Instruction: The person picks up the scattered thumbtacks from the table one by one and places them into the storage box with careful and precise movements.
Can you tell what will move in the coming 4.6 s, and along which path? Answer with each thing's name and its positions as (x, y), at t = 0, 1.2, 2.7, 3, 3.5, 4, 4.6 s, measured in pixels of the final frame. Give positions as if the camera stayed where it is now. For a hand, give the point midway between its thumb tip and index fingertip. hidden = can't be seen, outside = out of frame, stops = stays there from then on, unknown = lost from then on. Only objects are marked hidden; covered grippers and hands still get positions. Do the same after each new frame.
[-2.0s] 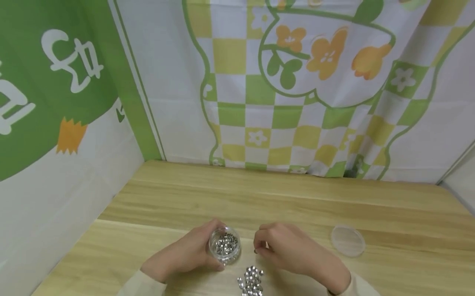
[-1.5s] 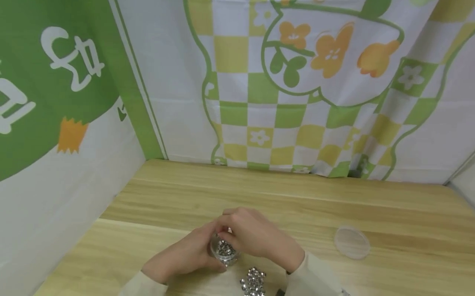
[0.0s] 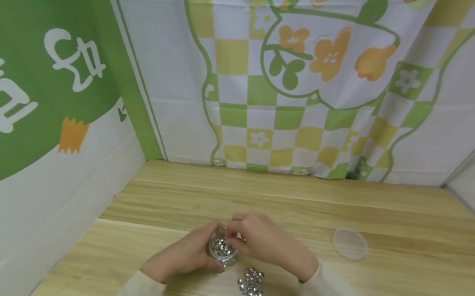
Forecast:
silver thumbtack: hidden (258, 270) (222, 233) (225, 233) (227, 229) hidden hidden
right hand: (223, 239) (257, 267) (218, 233) (220, 233) (219, 232) (236, 241) (249, 258)

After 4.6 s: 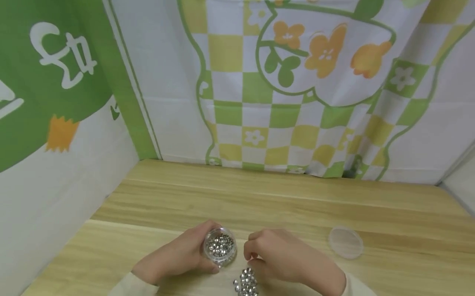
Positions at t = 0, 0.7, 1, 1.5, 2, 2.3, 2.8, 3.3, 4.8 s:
silver thumbtack: hidden (249, 270) (249, 271) (251, 268) (239, 253) (216, 238) (215, 233) hidden hidden
right hand: (243, 258) (250, 269) (251, 269) (252, 263) (235, 249) (214, 238) (210, 232) (208, 232) (240, 257)

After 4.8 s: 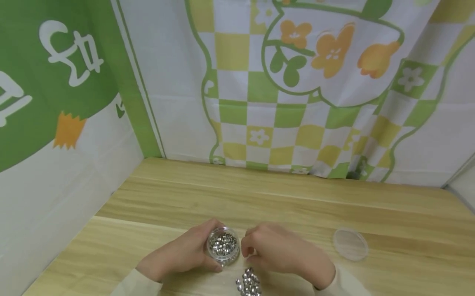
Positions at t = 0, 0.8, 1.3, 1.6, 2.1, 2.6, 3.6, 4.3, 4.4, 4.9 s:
silver thumbtack: hidden (249, 267) (237, 241) (223, 242) (224, 242) (224, 244) hidden hidden hidden hidden
right hand: (244, 256) (248, 260) (231, 241) (219, 242) (219, 241) (218, 244) (251, 294) outside stops

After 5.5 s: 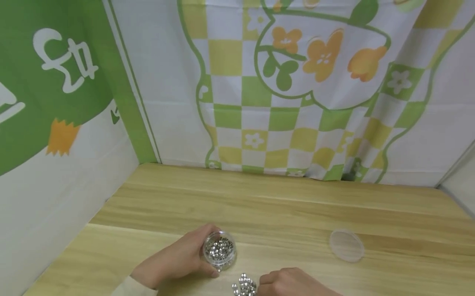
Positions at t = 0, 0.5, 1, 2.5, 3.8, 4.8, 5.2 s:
silver thumbtack: (258, 292) (259, 290) (233, 260) hidden hidden hidden hidden
silver thumbtack: hidden hidden hidden (244, 275) (236, 257) (207, 247) (208, 249)
right hand: outside outside (230, 260) (240, 271) (231, 255) (204, 246) (204, 250)

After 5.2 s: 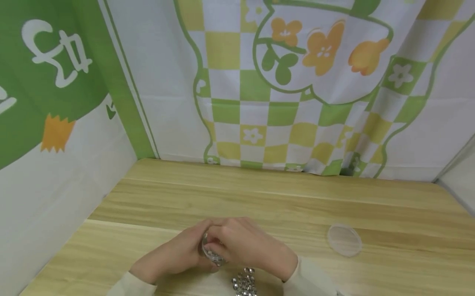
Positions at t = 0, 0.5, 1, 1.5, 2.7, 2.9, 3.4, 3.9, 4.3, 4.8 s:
silver thumbtack: hidden hidden (248, 270) (250, 269) (210, 237) (206, 238) (206, 240) hidden hidden hidden
right hand: (202, 246) (231, 257) (244, 265) (249, 266) (208, 238) (201, 236) (201, 239) (207, 238) (231, 252) (239, 258)

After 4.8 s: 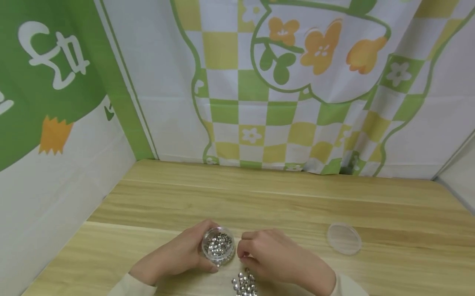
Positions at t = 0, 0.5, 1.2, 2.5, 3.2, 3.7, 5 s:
silver thumbtack: hidden (246, 272) (228, 250) (208, 241) hidden hidden hidden
silver thumbtack: hidden hidden hidden hidden hidden (240, 272) (207, 242)
right hand: (239, 258) (243, 266) (227, 249) (204, 241) (230, 256) (235, 266) (204, 243)

